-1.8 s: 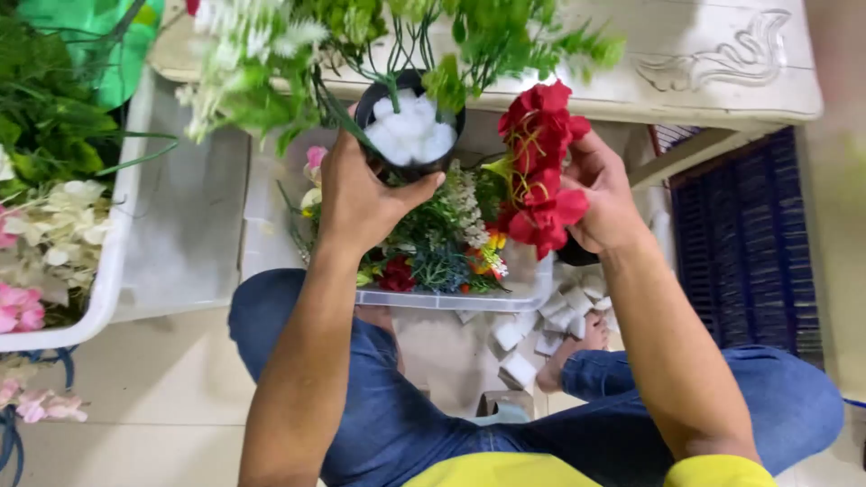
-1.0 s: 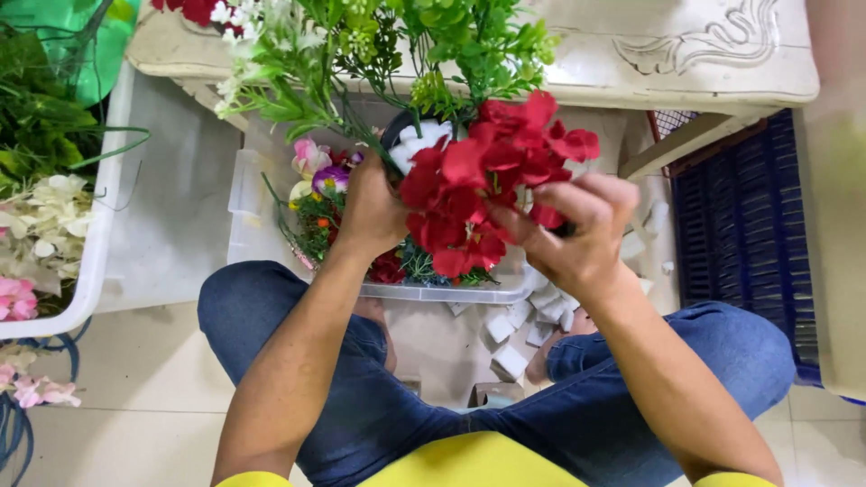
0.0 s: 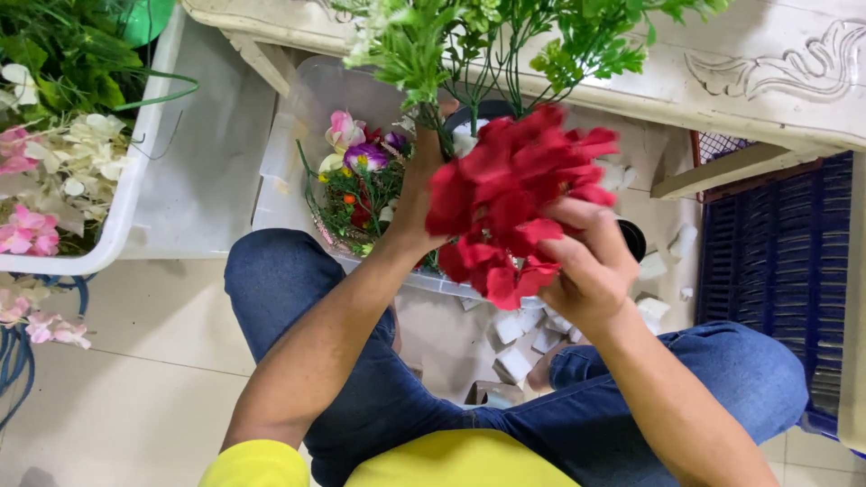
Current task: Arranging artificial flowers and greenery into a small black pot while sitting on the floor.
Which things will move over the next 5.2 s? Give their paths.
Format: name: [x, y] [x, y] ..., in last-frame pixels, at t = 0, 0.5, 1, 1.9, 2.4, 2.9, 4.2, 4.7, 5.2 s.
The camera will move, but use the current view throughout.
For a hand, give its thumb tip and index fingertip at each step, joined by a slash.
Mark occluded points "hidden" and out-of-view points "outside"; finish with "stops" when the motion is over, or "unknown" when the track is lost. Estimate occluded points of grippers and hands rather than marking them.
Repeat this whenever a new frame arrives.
small black pot with foam and greenery: [482, 124] [500, 196] stops
red artificial flower cluster: [517, 200] [540, 108] [541, 109] [531, 116] [536, 117] [541, 112] [544, 121] [537, 117] [531, 112]
left hand: [500, 186]/[459, 106] [530, 213]/[482, 139] [525, 211]/[481, 140] [527, 215]/[484, 152] [529, 217]/[494, 157] [519, 205]/[489, 145] [534, 213]/[485, 124] [523, 215]/[486, 132] [513, 202]/[475, 139]
right hand: [524, 257]/[533, 242] [541, 148]/[522, 144] [549, 141]/[540, 149] [521, 146]/[520, 166] [519, 152]/[524, 179] [484, 177]/[508, 167] [514, 150]/[523, 159] [518, 163]/[502, 138] [485, 175]/[498, 142]

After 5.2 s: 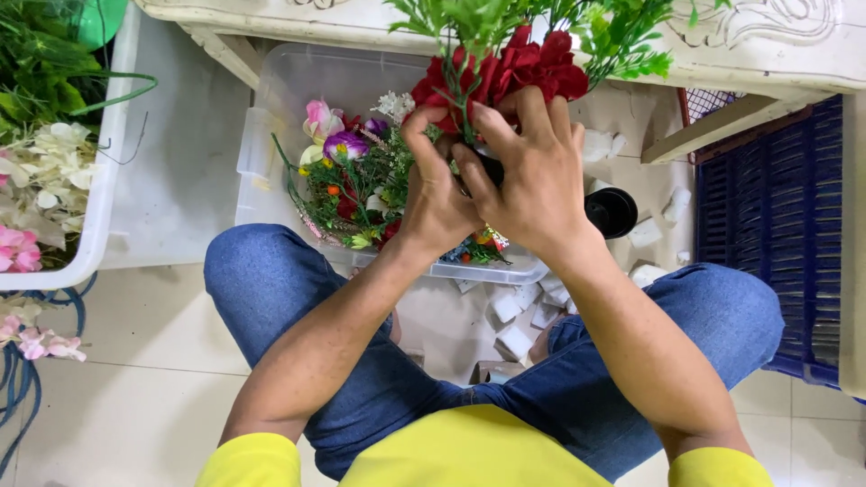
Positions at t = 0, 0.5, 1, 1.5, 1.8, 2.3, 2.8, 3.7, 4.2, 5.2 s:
small black pot with foam and greenery: [480, 165] [481, 160] [482, 154] [477, 152] [475, 150] [467, 141] [473, 141] [484, 183] [487, 174] [482, 168]
red artificial flower cluster: [501, 78] [504, 75] [493, 69] [482, 67] [481, 68] [471, 69] [457, 60] [492, 108] stops
left hand: [493, 177]/[446, 114] [490, 177]/[452, 104] [483, 168]/[388, 73] [491, 171]/[394, 79] [492, 172]/[392, 74] [494, 166]/[395, 68] [483, 179]/[398, 64] [498, 216]/[449, 83] [505, 209]/[451, 77] [490, 204]/[453, 82]
right hand: [460, 151]/[470, 114] [462, 152]/[474, 101] [475, 145]/[491, 89] [464, 155]/[492, 88] [457, 162]/[481, 112] [450, 163]/[473, 110] [546, 133]/[557, 107] [543, 131]/[549, 131] [549, 139]/[553, 105] [580, 155]/[602, 98]

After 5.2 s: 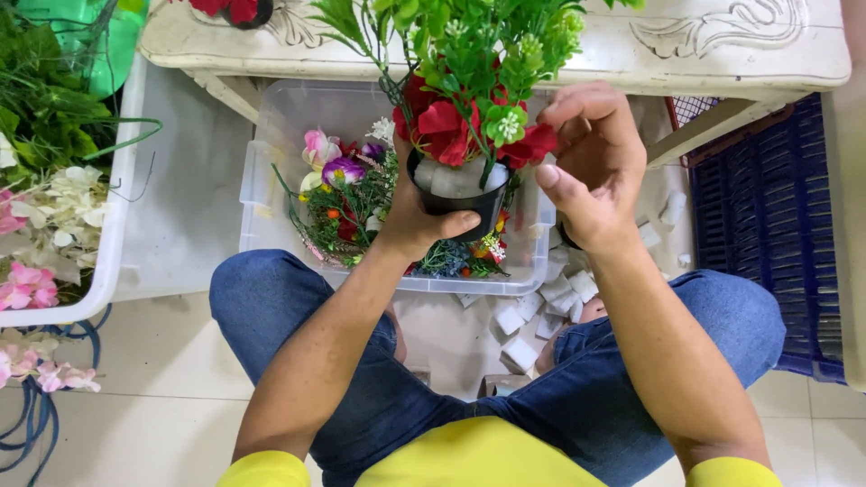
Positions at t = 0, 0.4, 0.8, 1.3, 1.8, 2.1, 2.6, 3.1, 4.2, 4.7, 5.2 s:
small black pot with foam and greenery: [460, 187] [461, 191] [460, 192] [462, 180] [454, 169] [452, 174] [455, 172] [461, 178] [460, 201] [465, 200] [467, 202]
red artificial flower cluster: [463, 127] [461, 128] [456, 126] [462, 116] [456, 103] [453, 105] [455, 105] [457, 110] [475, 132] [470, 152] [465, 132]
left hand: [470, 220]/[428, 110] [472, 225]/[419, 109] [480, 221]/[419, 109] [497, 222]/[422, 113] [496, 193]/[389, 98] [494, 199]/[388, 98] [495, 198]/[386, 95] [487, 197]/[389, 99] [420, 205]/[462, 178] [458, 205]/[471, 180] [432, 186]/[456, 188]
right hand: [542, 170]/[556, 118] [519, 152]/[535, 142] [505, 150]/[531, 129] [508, 153]/[544, 112] [486, 179]/[470, 158] [478, 191]/[477, 127] [469, 192]/[483, 144] [464, 198]/[489, 154] [502, 167]/[517, 138] [498, 160]/[505, 149] [481, 166]/[495, 141]

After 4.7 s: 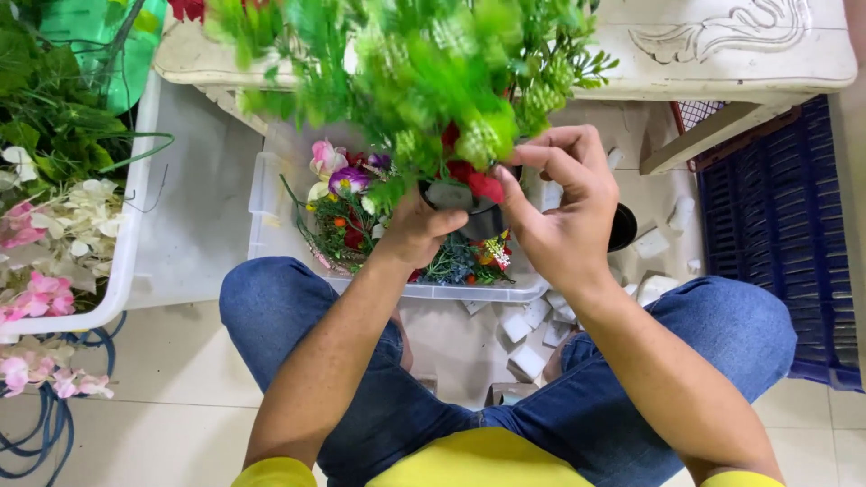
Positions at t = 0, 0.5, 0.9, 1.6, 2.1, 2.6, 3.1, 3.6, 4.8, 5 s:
red artificial flower cluster: [474, 160] [469, 140] [471, 143] [469, 139] [468, 153] [470, 149] [471, 150] [470, 151] [477, 157] [477, 157]
left hand: [463, 212]/[475, 187] [437, 193]/[462, 195] [433, 148]/[470, 156] [452, 174]/[461, 172] [461, 178]/[455, 179] [463, 178]/[457, 183] [463, 185]/[460, 180] [456, 181]/[458, 176] [437, 173]/[449, 160] [440, 176]/[452, 164]
right hand: [501, 168]/[508, 157] [484, 174]/[498, 149] [477, 174]/[485, 150] [491, 165]/[495, 142] [482, 192]/[488, 161] [489, 181]/[488, 174] [495, 180]/[510, 160] [491, 179]/[495, 157] [518, 178]/[505, 155] [524, 185]/[490, 144]

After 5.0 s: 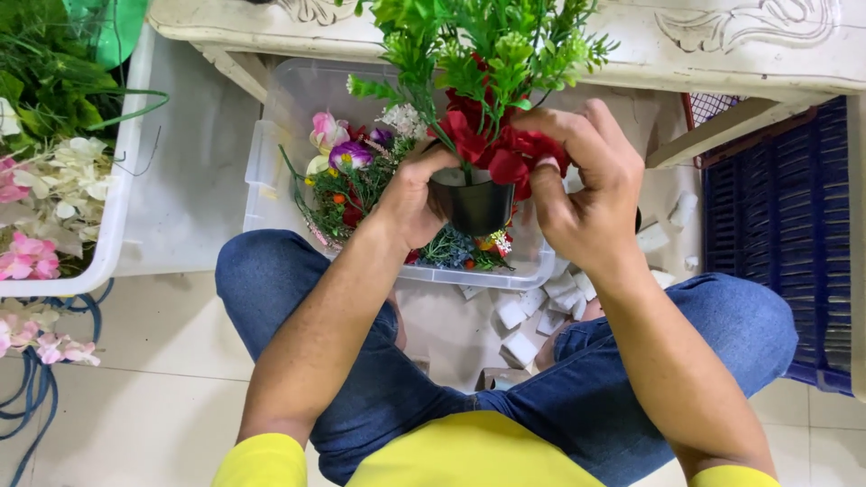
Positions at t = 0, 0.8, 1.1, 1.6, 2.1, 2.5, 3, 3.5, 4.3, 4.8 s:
small black pot with foam and greenery: [472, 193] [470, 198] [467, 192] [466, 194] [469, 194] [469, 192] [463, 190] [467, 187] [480, 203] [487, 204]
red artificial flower cluster: [498, 138] [493, 142] [491, 136] [492, 136] [496, 136] [496, 133] [495, 139] [466, 121] [486, 147] [491, 138]
left hand: [455, 157]/[468, 144] [459, 163]/[468, 144] [447, 149]/[457, 144] [463, 150]/[476, 135] [454, 148]/[473, 133] [453, 143]/[459, 141] [423, 112]/[475, 110] [402, 145]/[479, 140] [435, 155]/[453, 185] [430, 155]/[469, 165]
right hand: [549, 171]/[518, 124] [503, 167]/[513, 157] [506, 165]/[510, 152] [502, 169]/[512, 132] [500, 173]/[507, 160] [506, 155]/[513, 152] [558, 163]/[548, 151] [547, 167]/[552, 143] [556, 144]/[548, 166] [538, 145]/[528, 151]

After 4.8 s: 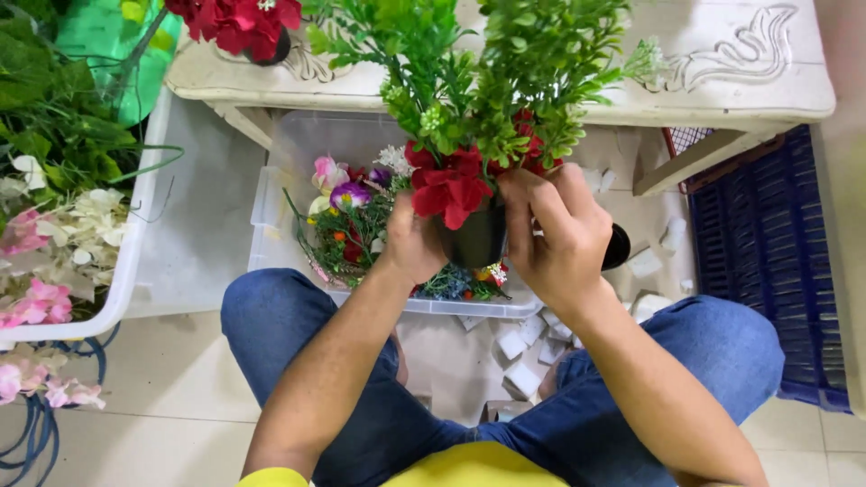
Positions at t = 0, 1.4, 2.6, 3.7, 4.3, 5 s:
small black pot with foam and greenery: [472, 230] [470, 228] [467, 233] [465, 230] [451, 222] [444, 226]
red artificial flower cluster: [471, 170] [471, 170] [471, 172] [470, 170] [455, 167] [453, 164]
left hand: [417, 186]/[453, 194] [412, 182]/[447, 197] [404, 184]/[451, 183] [419, 180]/[450, 195] [383, 168]/[442, 166] [379, 175]/[429, 164]
right hand: [511, 175]/[503, 181] [528, 181]/[543, 176] [506, 185]/[510, 165] [512, 182]/[509, 164] [516, 182]/[508, 168] [475, 229]/[439, 222]

